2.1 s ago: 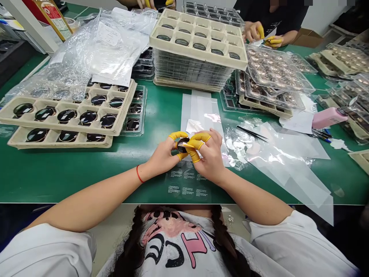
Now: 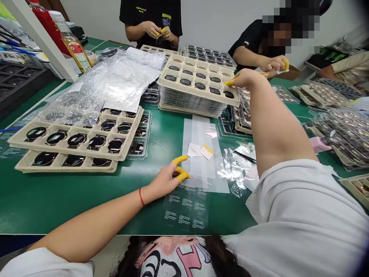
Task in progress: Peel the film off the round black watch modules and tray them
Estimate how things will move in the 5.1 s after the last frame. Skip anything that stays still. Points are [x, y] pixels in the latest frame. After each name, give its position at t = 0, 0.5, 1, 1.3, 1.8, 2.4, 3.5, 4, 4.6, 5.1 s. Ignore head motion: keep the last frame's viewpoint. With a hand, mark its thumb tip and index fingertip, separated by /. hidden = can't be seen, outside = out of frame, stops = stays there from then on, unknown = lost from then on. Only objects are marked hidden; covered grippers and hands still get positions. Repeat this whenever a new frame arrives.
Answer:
round black watch module: hidden [202, 145] [190, 172] [188, 174] [186, 170] [184, 170] [181, 162] [184, 167] [189, 172] [189, 172]
small white wiping cloth: [194, 150] [194, 150] [194, 150] [194, 150] [194, 150] [181, 163] [192, 154] stops
clear sheet of printed films: [186, 209] [186, 209] [186, 209] [186, 209] [186, 209] [186, 209] [192, 197] [202, 200] stops
left hand: [187, 174]/[187, 158] [191, 173]/[187, 157] [195, 183]/[189, 157] [197, 184]/[193, 164] [192, 181]/[186, 163] [190, 179]/[186, 161] [189, 172]/[181, 154] [191, 176]/[184, 158] [194, 183]/[192, 164] [194, 183]/[192, 164]
right hand: [235, 71]/[237, 80] [201, 144]/[204, 140] [191, 173]/[190, 166] [199, 168]/[196, 169] [200, 146]/[200, 145] [184, 166]/[178, 166] [207, 157]/[203, 154] [202, 164]/[202, 165] [193, 169]/[196, 172] [191, 168]/[196, 171]

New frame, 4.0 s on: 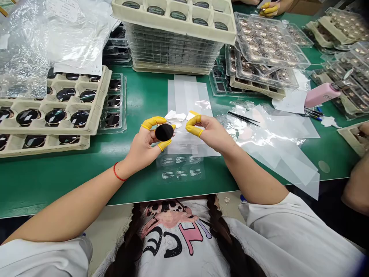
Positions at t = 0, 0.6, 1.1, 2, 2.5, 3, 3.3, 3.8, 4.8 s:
round black watch module: [164, 132] [174, 135] [174, 136] [173, 136] [171, 136] [172, 135] [173, 135] [173, 136] [177, 141]
white scraper card with yellow edge: [192, 115] [192, 115] [192, 115] [192, 115] [192, 115] [194, 116] [194, 116] [180, 129] [172, 131]
left hand: [173, 142]/[164, 123] [177, 149]/[174, 128] [177, 149]/[174, 129] [177, 149]/[174, 129] [177, 149]/[173, 129] [177, 148]/[171, 128] [177, 148]/[172, 128] [176, 147]/[172, 128] [176, 149]/[173, 131]
right hand: [186, 128]/[187, 129] [172, 132]/[178, 136] [170, 131]/[178, 136] [172, 132]/[177, 135] [171, 132]/[176, 135] [198, 120]/[200, 112] [191, 123]/[196, 112] [184, 130]/[182, 129] [176, 135]/[174, 133]

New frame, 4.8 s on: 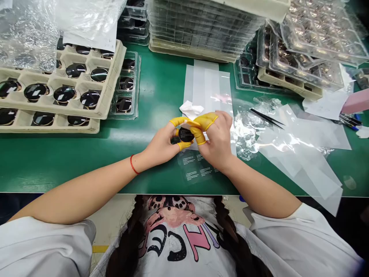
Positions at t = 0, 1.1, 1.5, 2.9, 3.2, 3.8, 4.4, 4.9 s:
round black watch module: [186, 135] [185, 127] [183, 122] outside stops
white scraper card with yellow edge: [191, 124] [189, 146] [228, 116] [220, 122] stops
left hand: [190, 144]/[189, 123] [194, 148]/[190, 126] [191, 144]/[188, 121] [187, 134]/[189, 121] [188, 134]/[189, 125] [192, 142]/[190, 119] [192, 147]/[194, 125] [193, 147]/[190, 127]
right hand: [194, 128]/[191, 126] [201, 145]/[191, 144] [227, 119]/[226, 109] unknown

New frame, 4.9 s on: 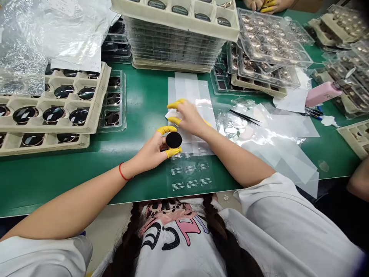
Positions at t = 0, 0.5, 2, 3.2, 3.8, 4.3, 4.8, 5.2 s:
round black watch module: [174, 140] [164, 135] [158, 126] [170, 134] [170, 135] [170, 135] [167, 130] [167, 132]
small white wiping cloth: [172, 115] [162, 131] hidden [180, 116] stops
clear sheet of printed films: [190, 174] [190, 174] [173, 163] [183, 168] stops
left hand: [179, 150]/[176, 132] [174, 145]/[169, 126] [170, 135]/[158, 116] [175, 145]/[172, 126] [175, 144]/[173, 126] [175, 144]/[172, 126] [174, 142]/[168, 124] [174, 142]/[169, 125]
right hand: [173, 116]/[170, 110] [164, 137]/[160, 138] [177, 125]/[175, 123] [175, 130]/[176, 130] [175, 130]/[176, 131] [176, 130]/[176, 130] [185, 125]/[187, 119] [200, 125]/[206, 122]

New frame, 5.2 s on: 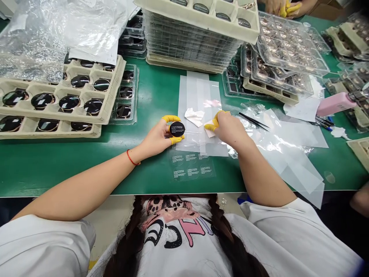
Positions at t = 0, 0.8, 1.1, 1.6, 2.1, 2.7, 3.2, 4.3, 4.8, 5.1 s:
round black watch module: [177, 129] [179, 132] [178, 132] [178, 131] [180, 133] [179, 129] [170, 118] [176, 125] [180, 132] [180, 132]
white scraper card with yellow edge: [210, 130] [182, 120] [184, 129] [186, 141] [197, 121] [205, 123] stops
clear sheet of printed films: [192, 164] [192, 164] [192, 164] [192, 164] [192, 164] [192, 164] [191, 154] [187, 158] stops
left hand: [183, 140]/[179, 122] [185, 142]/[182, 126] [184, 143]/[183, 125] [184, 143]/[182, 125] [184, 144]/[183, 126] [185, 141]/[180, 122] [180, 128]/[169, 108] [183, 136]/[176, 116] [185, 142]/[184, 123] [186, 143]/[184, 124]
right hand: [208, 126]/[214, 123] [186, 121]/[184, 120] [191, 127]/[184, 128] [195, 139]/[187, 141] [199, 123]/[196, 120] [237, 116]/[237, 119] [204, 139]/[206, 116] [200, 116]/[205, 121] [183, 128]/[187, 129] [184, 128]/[186, 128]

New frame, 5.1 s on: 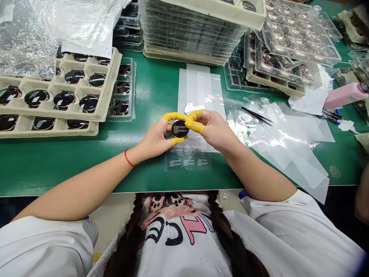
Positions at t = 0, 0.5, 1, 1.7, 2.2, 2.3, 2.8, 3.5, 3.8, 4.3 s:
round black watch module: [180, 129] [180, 129] [179, 128] [177, 128] [178, 129] [179, 130] [179, 127] outside outside hidden
white scraper card with yellow edge: [205, 119] [205, 119] [205, 119] [184, 127] [186, 118] [186, 117] [202, 117] stops
left hand: [185, 139]/[184, 120] [185, 139]/[183, 120] [185, 138]/[181, 119] [184, 139]/[180, 120] [184, 139]/[182, 121] [185, 140]/[182, 121] [185, 137]/[183, 117] [180, 126]/[177, 114] stops
right hand: [184, 124]/[186, 125] [185, 124]/[185, 124] [194, 120]/[196, 114] [185, 128]/[187, 130] [186, 119]/[185, 121] [186, 118]/[185, 119] [205, 112]/[204, 108] outside outside outside

